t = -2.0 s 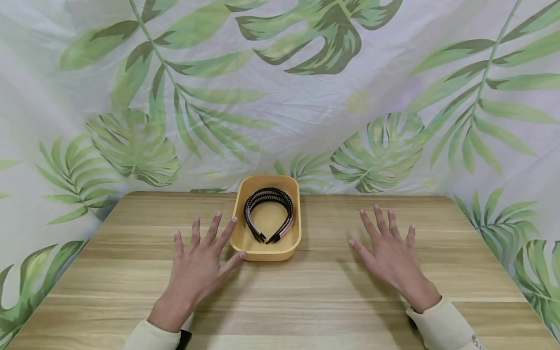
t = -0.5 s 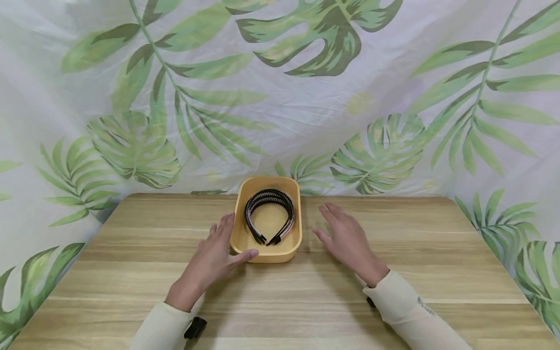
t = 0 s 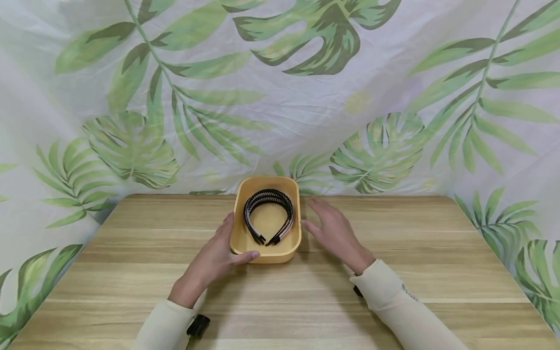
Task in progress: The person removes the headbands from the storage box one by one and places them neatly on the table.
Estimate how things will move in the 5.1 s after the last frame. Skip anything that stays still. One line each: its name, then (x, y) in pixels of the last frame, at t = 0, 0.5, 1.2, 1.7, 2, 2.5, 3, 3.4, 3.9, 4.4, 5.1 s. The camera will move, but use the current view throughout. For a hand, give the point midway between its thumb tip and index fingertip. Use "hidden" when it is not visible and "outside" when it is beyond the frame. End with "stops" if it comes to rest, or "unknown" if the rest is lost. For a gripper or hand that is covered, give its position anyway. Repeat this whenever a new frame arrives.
right hand: (294, 209) (284, 205) (275, 195) (270, 192) stops

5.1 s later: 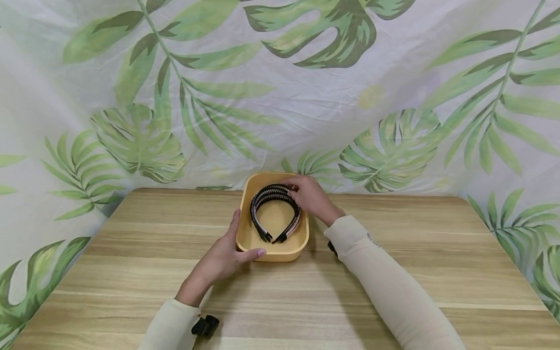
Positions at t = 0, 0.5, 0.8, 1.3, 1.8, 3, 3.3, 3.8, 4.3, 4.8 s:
thin black toothed headband: (276, 208) (276, 208) (276, 207) (278, 206) (284, 203) (318, 200) (328, 200) (334, 202) (335, 205) (334, 208)
right hand: (275, 187) (276, 187) (276, 186) (278, 184) (284, 181) (317, 179) (326, 181) (332, 182) (332, 185) (331, 189)

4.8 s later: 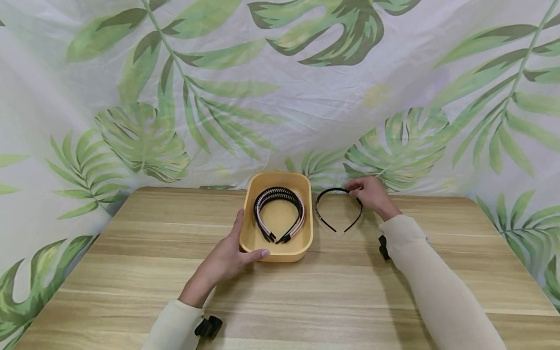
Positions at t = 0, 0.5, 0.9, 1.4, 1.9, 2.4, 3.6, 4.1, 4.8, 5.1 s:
right hand: (336, 189) (334, 191) (335, 193) (335, 193) (335, 194) (335, 194) (335, 194) (335, 188) (331, 184) (326, 184)

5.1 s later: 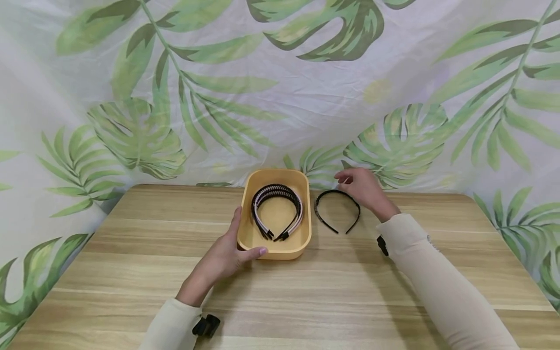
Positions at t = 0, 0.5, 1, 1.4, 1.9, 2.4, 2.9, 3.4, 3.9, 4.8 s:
right hand: (325, 181) (314, 183) (300, 186) (292, 188) (283, 190) (278, 191) stops

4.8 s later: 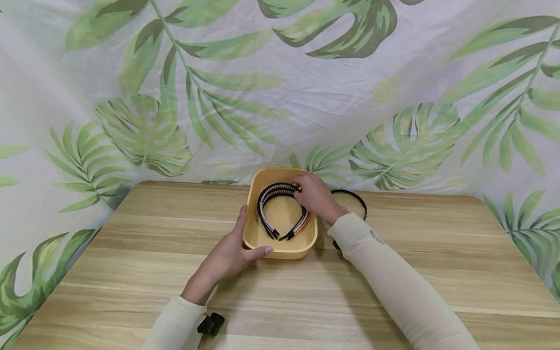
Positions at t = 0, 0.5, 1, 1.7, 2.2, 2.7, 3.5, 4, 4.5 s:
thin dark toothed headband: (283, 207) (283, 207) (283, 206) (282, 206) (282, 206) (282, 205) (288, 203) (300, 202) (312, 201)
right hand: (282, 187) (281, 185) (281, 184) (281, 186) (281, 186) (283, 184) (292, 180) (301, 179) (314, 178)

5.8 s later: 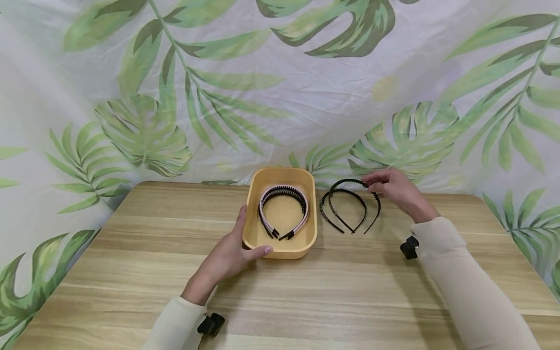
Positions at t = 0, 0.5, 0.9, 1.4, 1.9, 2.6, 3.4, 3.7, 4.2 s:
thin dark toothed headband: (354, 204) (371, 207) (382, 209) (391, 212) stops
right hand: (353, 182) (369, 185) (379, 188) (388, 192) (393, 195) stops

